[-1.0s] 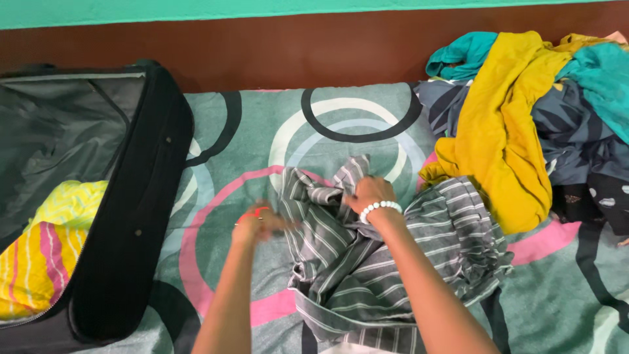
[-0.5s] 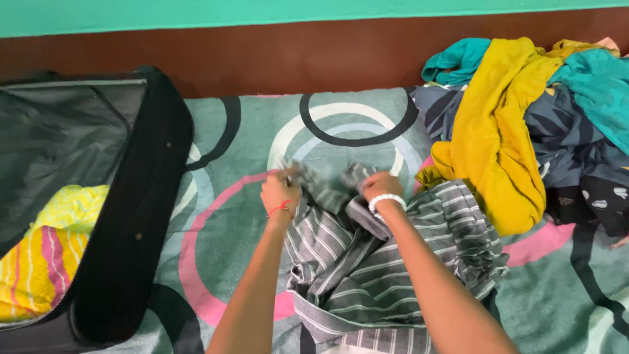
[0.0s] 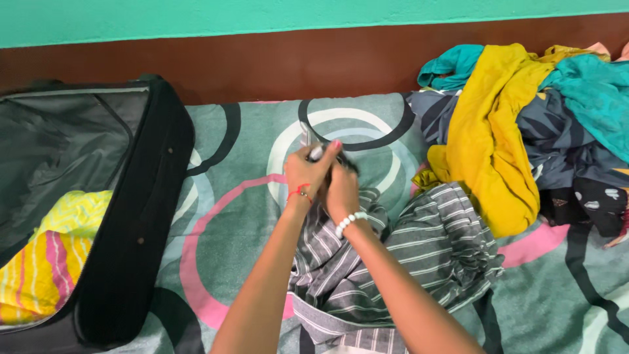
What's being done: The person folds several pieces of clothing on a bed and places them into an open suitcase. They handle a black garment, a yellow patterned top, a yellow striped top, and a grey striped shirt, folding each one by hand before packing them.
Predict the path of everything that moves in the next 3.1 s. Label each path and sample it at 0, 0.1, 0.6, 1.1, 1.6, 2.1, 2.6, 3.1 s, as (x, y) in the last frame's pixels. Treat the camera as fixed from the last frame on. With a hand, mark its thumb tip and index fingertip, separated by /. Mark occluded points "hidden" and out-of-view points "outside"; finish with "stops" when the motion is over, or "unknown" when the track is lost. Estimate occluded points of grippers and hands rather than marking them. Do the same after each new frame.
left hand: (333, 145)/(318, 149) (337, 157)/(321, 146) (336, 167)/(327, 154) (346, 197)/(330, 180) (356, 203)/(329, 189) (344, 161)/(326, 156) (303, 142)/(281, 140) (360, 219)/(336, 207)
right hand: (326, 167)/(325, 162) (326, 170)/(328, 165) (349, 170)/(356, 156) (342, 193)/(335, 169) (342, 202)/(335, 182) (355, 186)/(348, 167) (382, 155)/(393, 140) (381, 150)/(383, 134)

